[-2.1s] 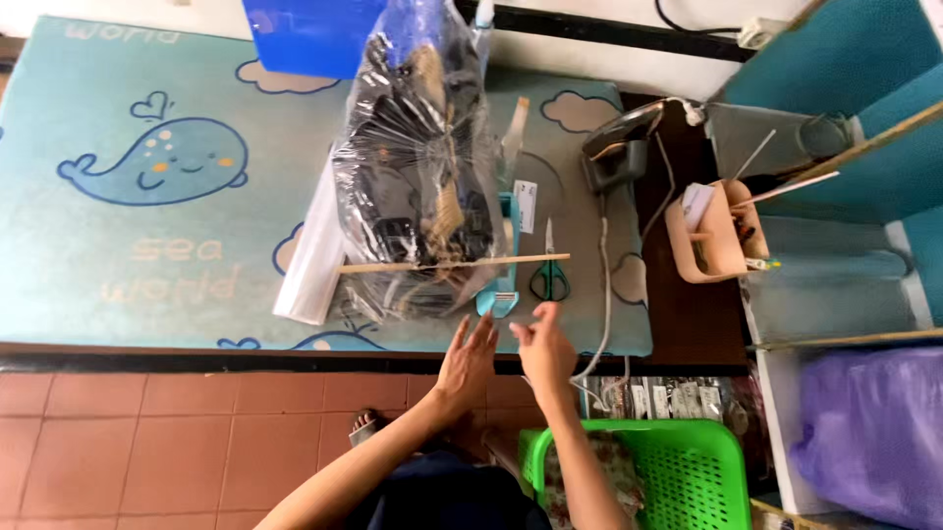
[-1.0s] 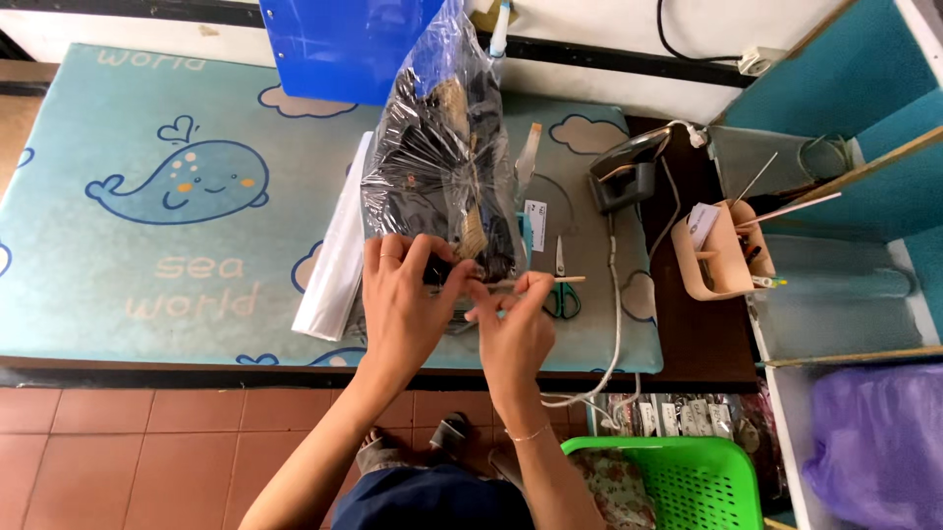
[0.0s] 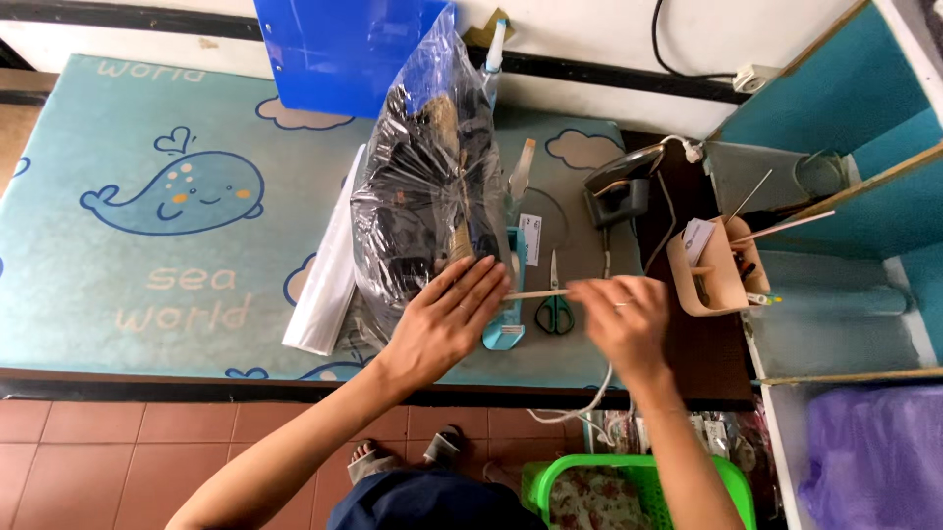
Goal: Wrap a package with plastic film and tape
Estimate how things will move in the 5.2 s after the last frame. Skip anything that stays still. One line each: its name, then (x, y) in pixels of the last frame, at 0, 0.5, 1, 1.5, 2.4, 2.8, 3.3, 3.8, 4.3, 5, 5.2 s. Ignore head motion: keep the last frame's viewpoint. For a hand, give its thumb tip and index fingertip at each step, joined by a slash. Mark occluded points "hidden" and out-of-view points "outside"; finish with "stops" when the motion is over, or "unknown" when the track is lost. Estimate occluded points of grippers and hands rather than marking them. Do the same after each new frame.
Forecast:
plastic-wrapped bundle of dark clothes: (432, 191) (426, 198) (403, 191) (367, 218) (324, 190) (277, 161) (212, 122) (240, 148) (220, 166) (259, 171) (264, 171)
thin wooden stick: (533, 294) (611, 121) (484, 16) (539, 103) (342, 43) (421, 80) (436, 65) (387, 212) (333, 257) (328, 387) (337, 396)
left hand: (486, 298)/(507, 284) (530, 325)/(556, 306) (483, 300)/(515, 277) (289, 318)/(280, 297) (291, 245)/(238, 201) (224, 138)/(211, 74) (191, 243)/(263, 172) (206, 350)/(256, 278) (277, 252)/(327, 266) (307, 257)/(315, 299) (307, 254)/(321, 288)
right hand: (581, 290)/(571, 287) (594, 196)/(574, 195) (479, 87)/(472, 94) (523, 188)/(512, 193) (373, 107)/(369, 121) (397, 148)/(390, 157) (385, 149)/(386, 136) (273, 248)/(254, 269) (277, 284)/(296, 338) (307, 311)/(315, 331) (309, 311)/(327, 350)

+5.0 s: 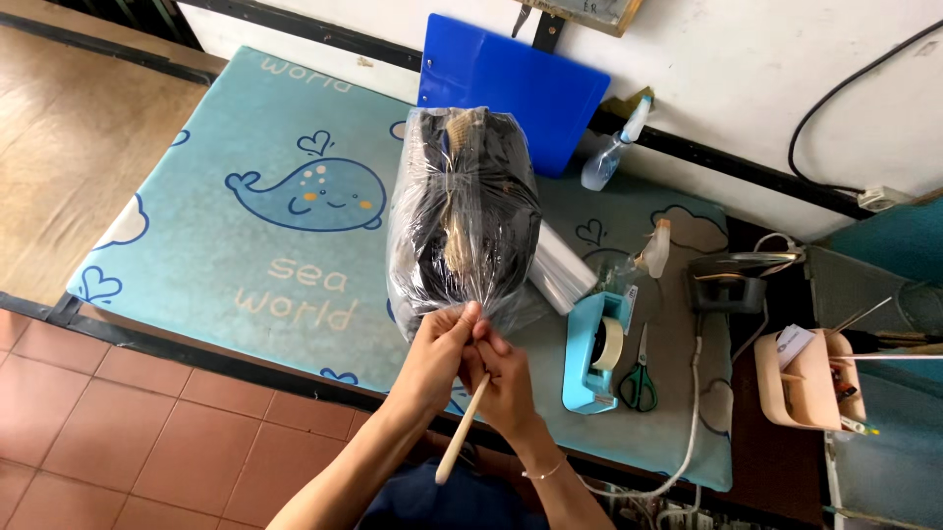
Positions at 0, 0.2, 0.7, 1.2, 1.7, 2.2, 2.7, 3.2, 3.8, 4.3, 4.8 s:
thin wooden stick: (464, 424) (470, 434) (573, 285) (558, 293) (523, 359) (451, 333) (445, 337) (453, 336) (456, 303) (471, 290) (471, 283)
left hand: (480, 300)/(482, 341) (478, 295)/(484, 330) (472, 334)/(490, 356) (490, 339)/(489, 335) (478, 332)/(496, 349) (484, 343)/(497, 358) (480, 344)/(473, 343) (481, 338)/(482, 338) (399, 306)/(404, 301) (390, 282)/(389, 301) (394, 289)/(393, 285)
right hand: (466, 348)/(464, 367) (464, 348)/(469, 387) (498, 318)/(478, 338) (476, 346)/(478, 344) (566, 346)/(562, 350) (510, 325)/(504, 346) (506, 344)/(483, 341) (486, 349)/(500, 327) (494, 312)/(512, 287) (544, 280)/(539, 281) (565, 259)/(556, 286)

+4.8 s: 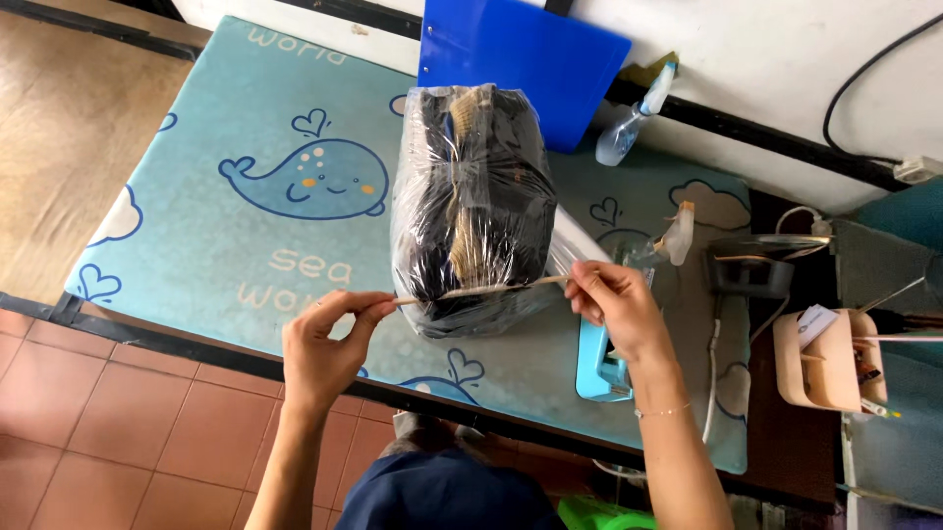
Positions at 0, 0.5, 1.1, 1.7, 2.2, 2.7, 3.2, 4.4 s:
plastic-wrapped bundle of dark clothes: (473, 203) (469, 200) (454, 206) (449, 210) (464, 205) (468, 195) (469, 193) (460, 210)
left hand: (391, 300)/(391, 296) (392, 291)/(399, 290) (379, 286)/(384, 287) (378, 286)/(384, 290) (383, 293)/(394, 294) (382, 292)/(394, 294) (390, 287)/(393, 293) (447, 337)/(430, 334)
right hand: (577, 260)/(567, 289) (587, 290)/(572, 276) (623, 372)/(636, 373) (618, 405)/(624, 411) (601, 426)/(600, 449) (423, 290)/(433, 284) (417, 294)/(420, 257) (632, 406)/(634, 398)

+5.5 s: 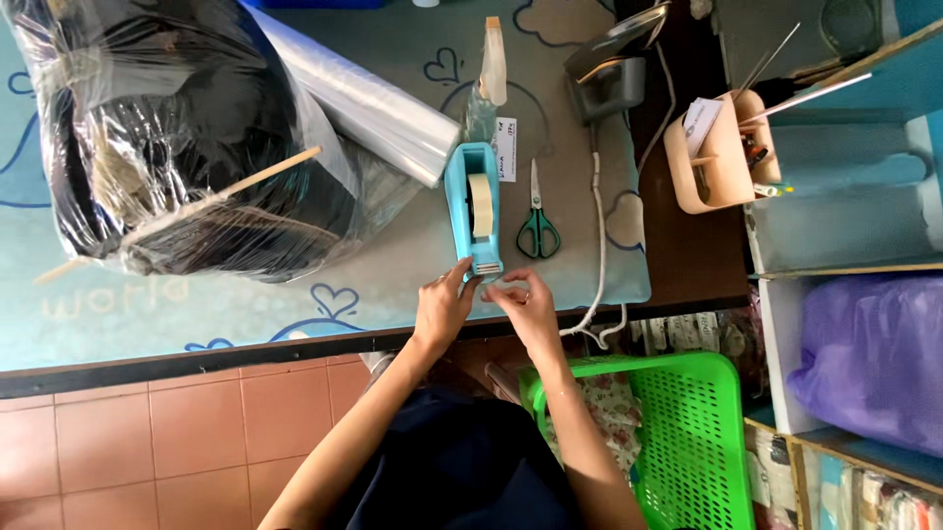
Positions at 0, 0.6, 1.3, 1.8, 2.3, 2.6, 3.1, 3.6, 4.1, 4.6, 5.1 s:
plastic-wrapped bundle of dark clothes: (192, 132) (192, 132) (181, 113) (178, 108) (171, 104) (178, 106) (178, 132) stops
left hand: (477, 280)/(472, 260) (463, 290)/(460, 259) (64, 266)/(76, 270) (54, 256)/(58, 261) (47, 257)/(56, 261) (50, 256)/(57, 258) (247, 303)/(244, 292) (476, 283)/(470, 263) (479, 285)/(472, 262) (476, 290)/(476, 258) (405, 306)/(407, 284)
right hand: (483, 288)/(500, 279) (497, 315)/(511, 320) (153, 203)/(164, 195) (189, 216)/(166, 188) (183, 204)/(201, 125) (215, 205)/(298, 114) (468, 243)/(475, 234) (490, 244)/(502, 234) (478, 286)/(507, 280) (488, 284)/(514, 271) (403, 284)/(438, 267)

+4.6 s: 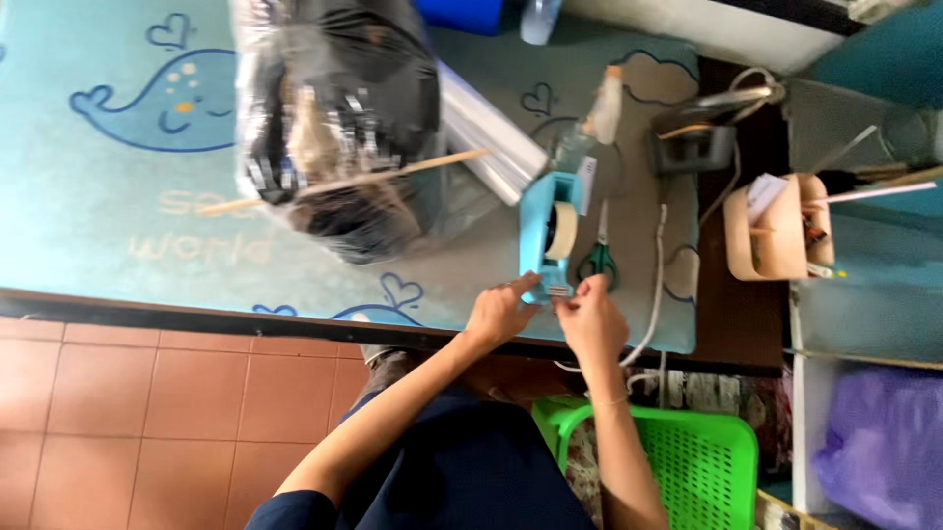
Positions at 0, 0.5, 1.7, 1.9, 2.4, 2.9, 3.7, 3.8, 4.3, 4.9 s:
plastic-wrapped bundle of dark clothes: (339, 118) (339, 118) (338, 88) (339, 85) (336, 81) (344, 85) (341, 94) (341, 94) (341, 94) (232, 65)
thin wooden stick: (349, 181) (349, 181) (347, 186) (345, 184) (337, 179) (444, 167) (579, 252) hidden hidden hidden
left hand: (536, 307)/(542, 277) (480, 306)/(483, 286) (313, 244)/(307, 169) (308, 235)/(298, 162) (330, 191)/(318, 167) (328, 182)/(339, 158) (551, 304)/(527, 249) (551, 302)/(527, 249) (458, 264)/(398, 240) (359, 188)/(200, 189)
right hand: (554, 302)/(582, 295) (500, 283)/(535, 275) (320, 179)/(361, 177) (319, 180)/(371, 191) (423, 180)/(439, 154) (547, 129)/(529, 117) (567, 305)/(569, 296) (570, 290)/(576, 283) (488, 151)/(492, 133) (309, 20)/outside

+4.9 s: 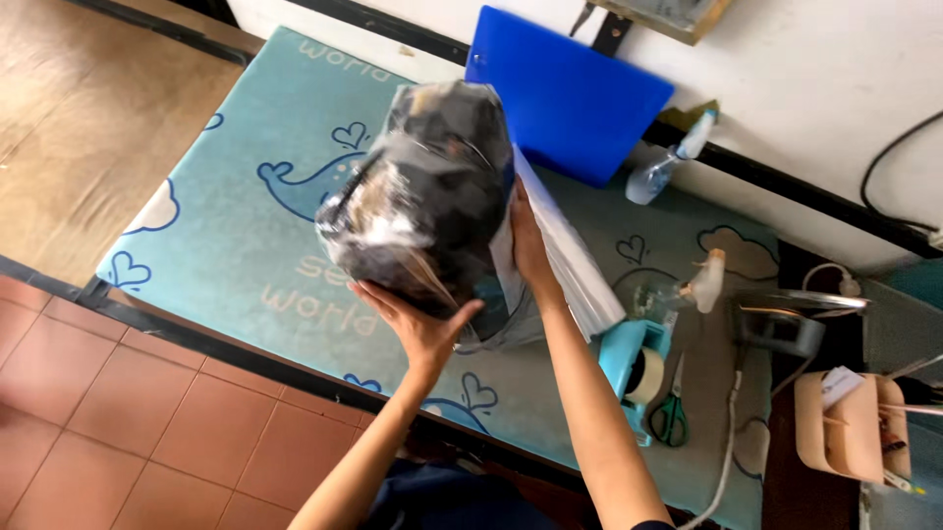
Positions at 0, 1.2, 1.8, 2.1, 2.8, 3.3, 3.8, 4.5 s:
plastic-wrapped bundle of dark clothes: (424, 199) (416, 182) (484, 198) (522, 182) stops
roll of clear plastic film: (567, 250) (567, 250) (498, 312) (496, 301) (493, 316) (468, 369) (470, 364) (460, 381)
left hand: (485, 307)/(362, 281) (359, 155)/(343, 157) (438, 161)/(420, 162) (433, 154)/(441, 153) (470, 344)/(476, 301) (440, 376)/(461, 350) (453, 385)/(469, 351) (438, 373)/(454, 358)
right hand: (504, 189)/(497, 153) (539, 238)/(550, 221) (456, 336)/(457, 348) (442, 319)/(446, 336) (549, 340)/(546, 313) (515, 421)/(514, 368) (513, 448)/(523, 368) (551, 435)/(542, 387)

